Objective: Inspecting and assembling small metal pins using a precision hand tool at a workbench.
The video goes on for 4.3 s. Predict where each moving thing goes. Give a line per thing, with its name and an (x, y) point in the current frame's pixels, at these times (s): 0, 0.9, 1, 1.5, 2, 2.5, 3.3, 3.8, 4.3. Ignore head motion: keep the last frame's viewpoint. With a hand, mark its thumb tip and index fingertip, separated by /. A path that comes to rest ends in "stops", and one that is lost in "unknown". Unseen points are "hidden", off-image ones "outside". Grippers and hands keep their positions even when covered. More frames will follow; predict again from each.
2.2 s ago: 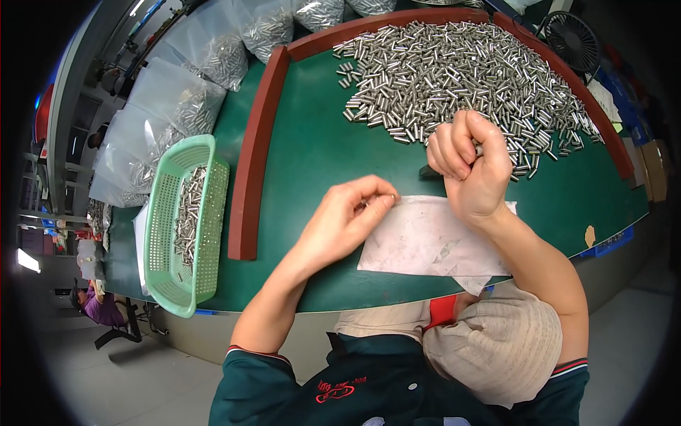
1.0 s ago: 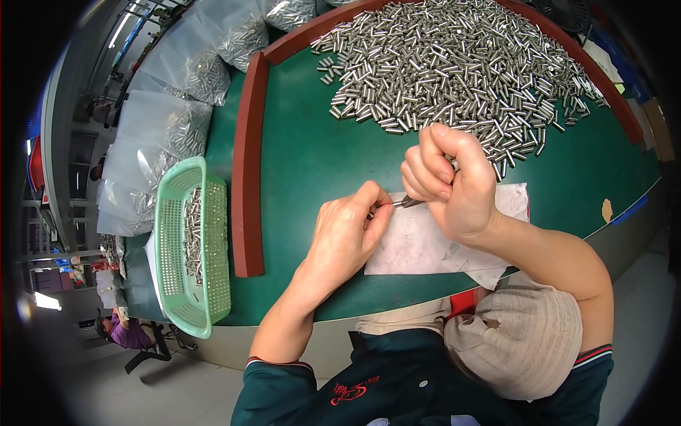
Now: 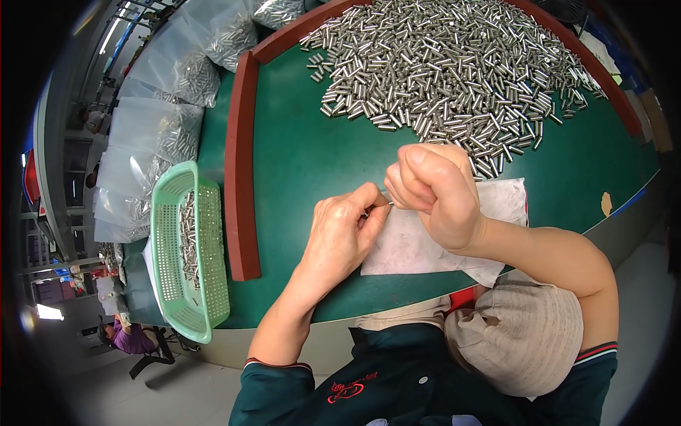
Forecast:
dark metal hand tool: (396, 201) (414, 176) (414, 176) (414, 177) (414, 177) (420, 173) stops
small silver metal pins: (389, 203) (358, 176) (358, 177) (350, 173) (324, 194) hidden hidden (295, 165) hidden
pair of silver metal pins: hidden hidden hidden hidden hidden (328, 113) (331, 135) (314, 133) (381, 213)
left hand: (381, 210)/(372, 210) (354, 180)/(352, 172) (355, 180)/(352, 171) (342, 167)/(362, 164) (303, 148)/(317, 177) (315, 119)/(317, 114) (325, 143)/(323, 138) (316, 138)/(312, 131) (374, 214)/(370, 207)
right hand: (411, 150)/(435, 197) (445, 102)/(461, 155) (445, 102)/(461, 155) (441, 103)/(458, 155) (440, 104)/(459, 151) (437, 97)/(457, 146) (439, 97)/(458, 139) stops

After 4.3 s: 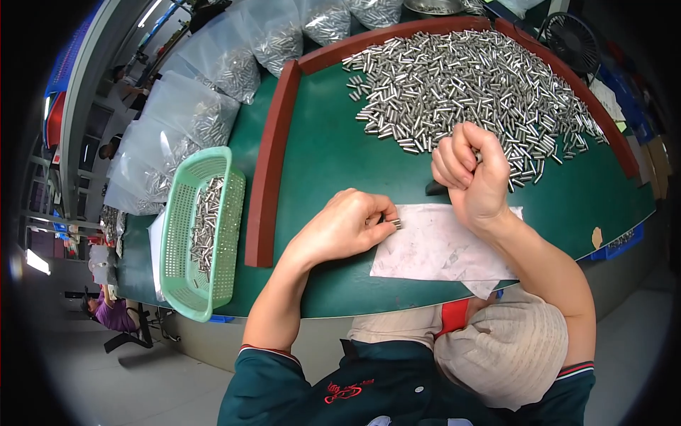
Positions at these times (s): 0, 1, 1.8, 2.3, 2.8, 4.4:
dark metal hand tool: (435, 189) hidden (420, 215) (415, 211) (414, 211) hidden
pair of silver metal pins: (396, 224) (404, 218) (412, 218) (408, 215) stops

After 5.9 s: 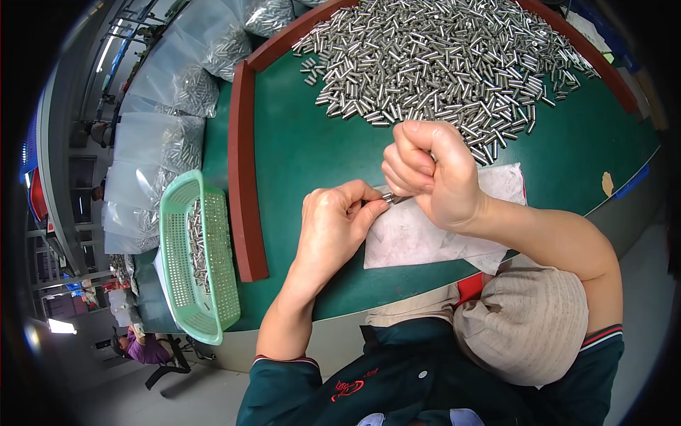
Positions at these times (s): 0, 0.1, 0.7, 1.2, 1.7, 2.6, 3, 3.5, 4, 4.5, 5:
dark metal hand tool: (398, 197) (399, 196) (407, 176) (401, 180) (401, 179) (402, 177) (431, 147) hidden hidden hidden hidden
pair of silver metal pins: (387, 198) (388, 197) (390, 192) (342, 158) (352, 156) (340, 158) hidden hidden hidden hidden hidden
left hand: (378, 206)/(370, 204) (378, 207)/(370, 204) (379, 200)/(375, 200) (330, 156)/(348, 154) (353, 162)/(362, 152) (327, 153)/(351, 152) (343, 150)/(357, 167) (241, 142)/(261, 136) (184, 224)/(170, 215) (373, 130)/(368, 115) (372, 141)/(377, 129)
right hand: (406, 121)/(433, 168) (405, 122)/(434, 168) (422, 100)/(444, 149) (414, 107)/(439, 151) unknown

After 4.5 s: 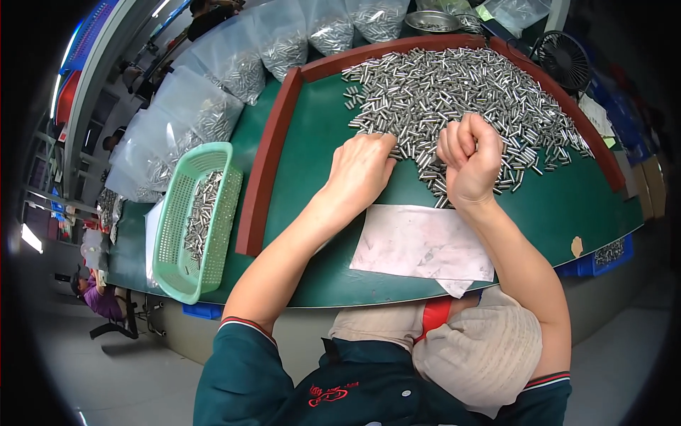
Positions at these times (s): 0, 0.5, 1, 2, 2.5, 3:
small silver metal pins: hidden (391, 167) (388, 170) (381, 177) hidden hidden
left hand: (388, 162)/(387, 149) (384, 170)/(390, 163) (387, 174)/(382, 170) (374, 181)/(375, 171) (366, 178)/(365, 174) (354, 174)/(363, 164)
right hand: (469, 117)/(472, 153) (467, 118)/(470, 153) (461, 121)/(461, 158) (455, 124)/(460, 159) stops

